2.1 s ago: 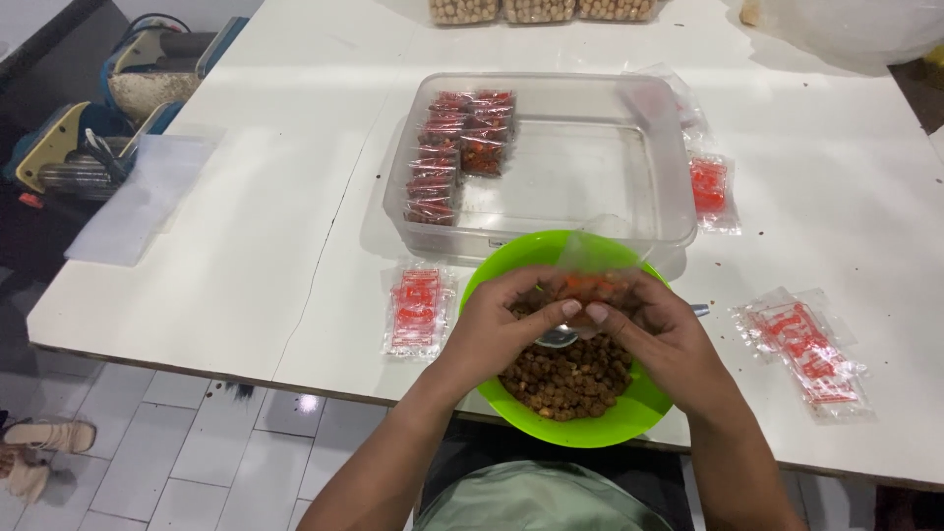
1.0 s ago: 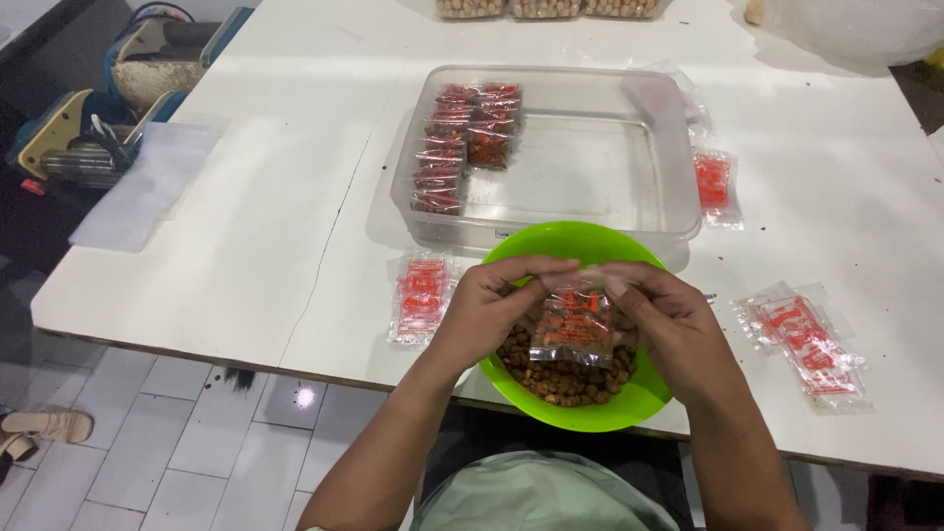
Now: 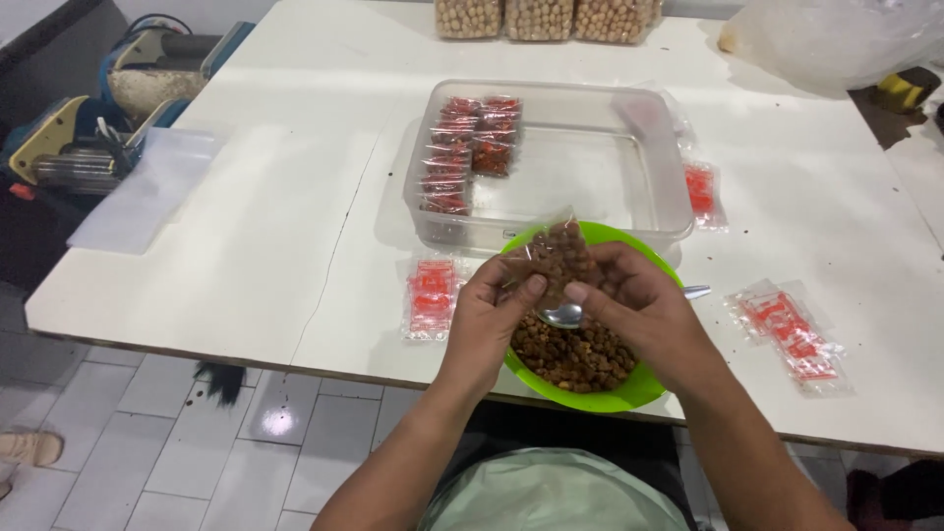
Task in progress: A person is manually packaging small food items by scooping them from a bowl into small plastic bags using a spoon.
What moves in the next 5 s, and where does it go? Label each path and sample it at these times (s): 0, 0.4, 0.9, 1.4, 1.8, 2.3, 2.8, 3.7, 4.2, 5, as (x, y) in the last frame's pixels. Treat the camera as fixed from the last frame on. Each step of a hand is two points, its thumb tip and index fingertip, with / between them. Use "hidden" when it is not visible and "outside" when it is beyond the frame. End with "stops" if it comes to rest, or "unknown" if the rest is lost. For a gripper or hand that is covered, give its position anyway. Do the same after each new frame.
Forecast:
small filled bag of nuts: (559, 261) (551, 233) (526, 133) (494, 153) (490, 156) stops
small clear bag with red print: (432, 296) (432, 296) (432, 296) (432, 296) (432, 296) (432, 296) (432, 296) (432, 296) (432, 296) (461, 284)
left hand: (545, 274)/(544, 267) (541, 251)/(539, 240) (433, 245)/(449, 242) (435, 274)/(448, 290) (441, 278)/(438, 307) (438, 269)/(452, 286) (667, 311)/(660, 236) (695, 430)/(726, 336) (474, 309)/(440, 260) (450, 273)/(470, 287)
right hand: (574, 292)/(570, 258) (559, 268)/(561, 238) (538, 151)/(549, 127) (508, 168)/(506, 149) (497, 172)/(520, 118) (506, 161)/(522, 140) (649, 175)/(551, 193) (721, 248)/(627, 234) (739, 283)/(680, 256) (631, 307)/(625, 272)

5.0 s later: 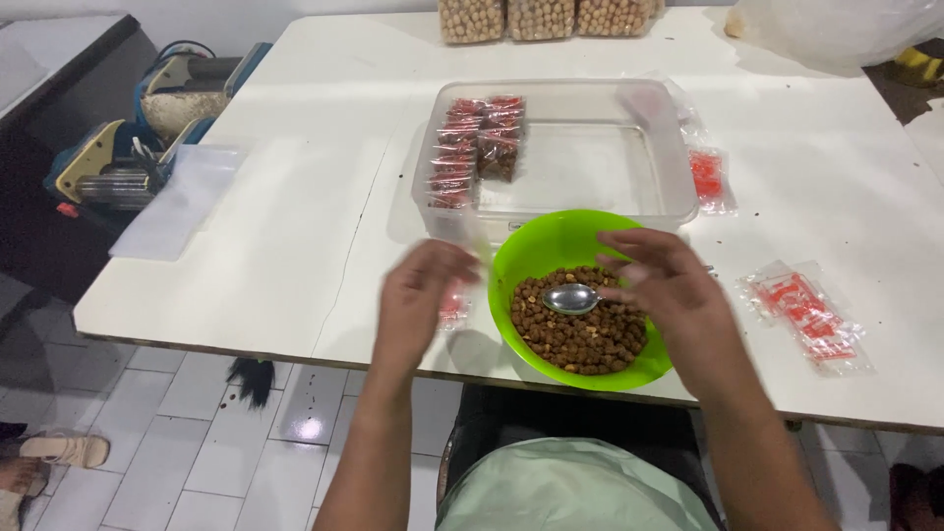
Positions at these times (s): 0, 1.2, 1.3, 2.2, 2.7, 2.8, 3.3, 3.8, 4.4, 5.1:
small clear bag with red print: (463, 265) (631, 264) (627, 262) (607, 278) (595, 282) (587, 270) (551, 292) (545, 294) (551, 286) (527, 266)
metal spoon: (612, 292) (612, 292) (612, 292) (612, 292) (612, 292) (612, 292) (630, 290) (683, 238) (621, 282) (629, 276)
left hand: (449, 253)/(470, 266) (584, 264)/(586, 227) (562, 245)/(549, 276) (562, 256)/(543, 288) (609, 271)/(608, 242) (586, 262)/(597, 247) (557, 276)/(547, 284) (555, 274)/(549, 280) (555, 262)/(552, 267) (524, 241)/(520, 247)
right hand: (623, 277)/(616, 245) (635, 250)/(625, 244) (615, 256)/(613, 248) (614, 274)/(621, 247) (600, 284)/(619, 249) (601, 298)/(623, 257) (696, 267)/(698, 258) (721, 229)/(708, 223) (628, 256)/(617, 263) (665, 240)/(655, 246)

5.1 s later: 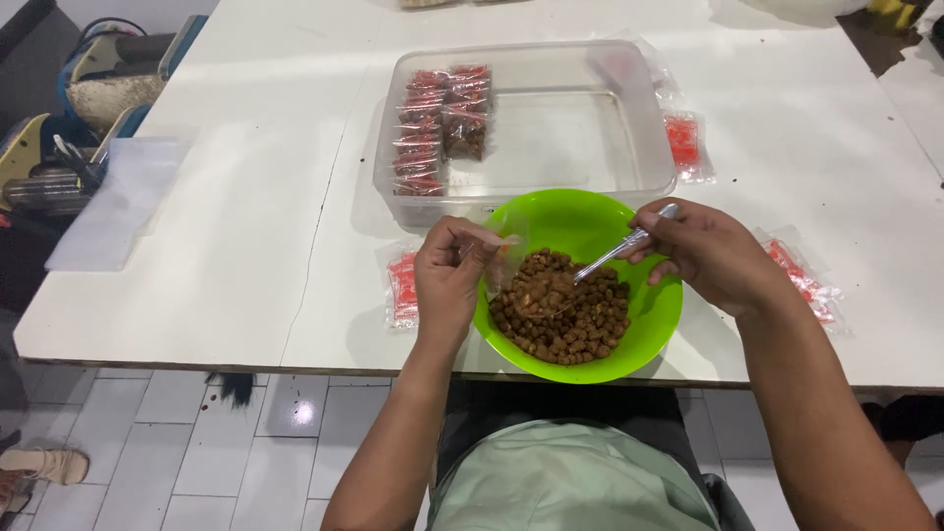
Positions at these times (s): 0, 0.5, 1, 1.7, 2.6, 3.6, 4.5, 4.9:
small clear bag with red print: (501, 255) (518, 254) (526, 258) (535, 270) (536, 288) (513, 253) (504, 246) (505, 247)
metal spoon: (608, 257) (635, 264) (665, 244) (686, 206) (649, 214) (590, 256) (622, 256) (632, 247)
left hand: (493, 236)/(490, 241) (518, 239)/(507, 243) (527, 242)/(518, 251) (547, 256)/(538, 256) (546, 252)/(554, 255) (494, 223)/(501, 225) stops
right hand: (644, 220)/(634, 226) (686, 222)/(678, 229) (719, 203)/(713, 214) (753, 150)/(750, 159) (702, 208)/(687, 194) (594, 228)/(585, 242) (662, 204)/(654, 217) (673, 201)/(664, 208)

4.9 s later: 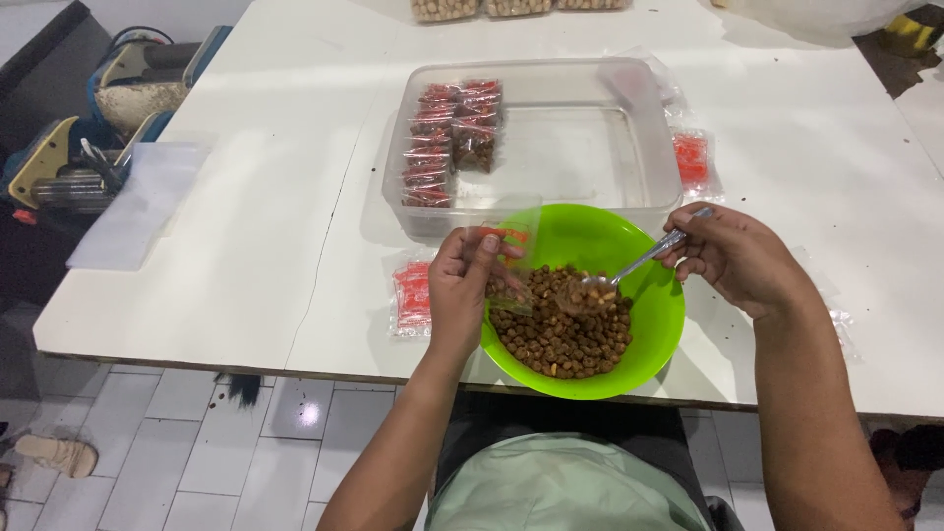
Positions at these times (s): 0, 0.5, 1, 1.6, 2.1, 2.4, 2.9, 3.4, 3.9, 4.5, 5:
small clear bag with red print: (509, 261) (524, 265) (539, 289) (535, 286) (531, 288) (534, 286) (542, 284) (539, 278) (530, 274) (522, 265) (535, 276)
metal spoon: (637, 264) (657, 248) (685, 175) (664, 242) (636, 276) (652, 247) (618, 298) (625, 328) (614, 332) (667, 292) (677, 279)
left hand: (493, 238)/(503, 239) (510, 246)/(513, 247) (538, 268)/(538, 255) (531, 260)/(529, 274) (525, 271)/(523, 270) (523, 272)/(524, 270) (534, 266)/(534, 267) (528, 260)/(530, 262) (517, 254)/(516, 256) (511, 253)/(511, 247) (533, 264)/(531, 261)
right hand: (679, 219)/(670, 226) (709, 198)/(697, 206) (764, 112)/(763, 119) (734, 257)/(726, 241) (701, 264)/(680, 265) (688, 265)/(674, 249) (644, 297)/(620, 283) (652, 310)/(628, 317) (654, 299)/(638, 307) (745, 266)/(722, 275) (754, 256)/(739, 265)

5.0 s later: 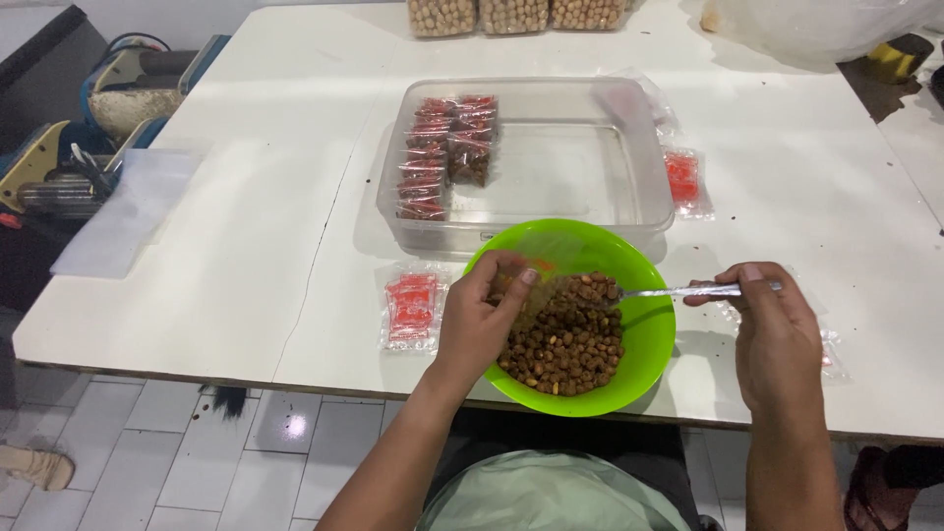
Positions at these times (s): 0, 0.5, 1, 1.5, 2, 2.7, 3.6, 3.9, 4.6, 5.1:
small clear bag with red print: (531, 286) (549, 294) (561, 316) (533, 296) (492, 281) (493, 283) (497, 281) (507, 280) (522, 286) (543, 293)
metal spoon: (671, 292) (755, 244) (648, 262) (739, 248) (588, 281) (608, 328) (644, 311) (654, 307) (679, 291) (669, 233)
left hand: (530, 274)/(528, 271) (545, 289)/(541, 277) (569, 310)/(563, 299) (526, 267)/(532, 268) (465, 242)/(491, 255) (466, 246)/(493, 257) (470, 255)/(495, 262) (488, 260)/(504, 265) (509, 269)/(521, 266) (536, 286)/(531, 283)
right hand: (747, 270)/(732, 279) (873, 219)/(855, 225) (724, 213)/(700, 227) (870, 235)/(823, 244) (634, 279)/(612, 272) (648, 282)/(622, 308) (712, 257)/(689, 278) (727, 254)/(705, 271) (760, 243)/(735, 260) (773, 185)/(740, 211)

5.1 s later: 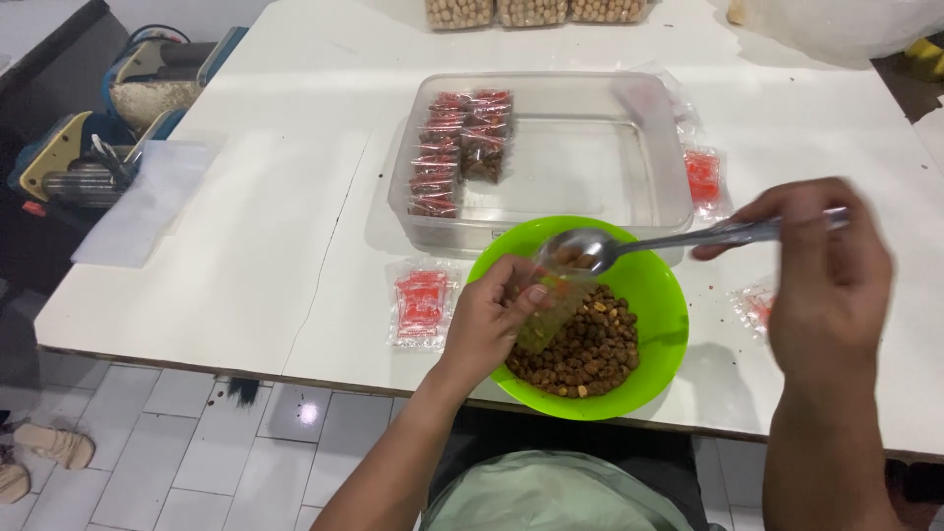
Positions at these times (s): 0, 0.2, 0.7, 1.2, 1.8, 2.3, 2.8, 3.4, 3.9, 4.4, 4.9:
small clear bag with red print: (552, 295) (548, 303) (523, 279) (551, 281) (574, 305) (542, 271) (548, 288) (572, 311) (564, 313) (565, 307) (513, 288)
metal spoon: (686, 239) (604, 288) (683, 285) (626, 310) (626, 310) (626, 310) (640, 283) (785, 251) (744, 346) (810, 285) (619, 271)
left hand: (545, 288)/(540, 284) (552, 286)/(544, 279) (510, 252)/(518, 253) (559, 312)/(533, 244) (594, 331)/(612, 281) (553, 285)/(569, 276) (571, 318)/(565, 290) (582, 335)/(566, 315) (573, 340)/(568, 316) (568, 321)/(565, 301) (522, 310)/(523, 276)
right hand: (799, 191)/(763, 217) (670, 288)/(635, 278) (786, 256)/(748, 270) (658, 340)/(659, 320) (578, 347)/(565, 314) (654, 313)/(657, 292) (678, 277)/(684, 285) outside/(918, 266) (891, 409)/(848, 375) outside (662, 245)/(644, 250)

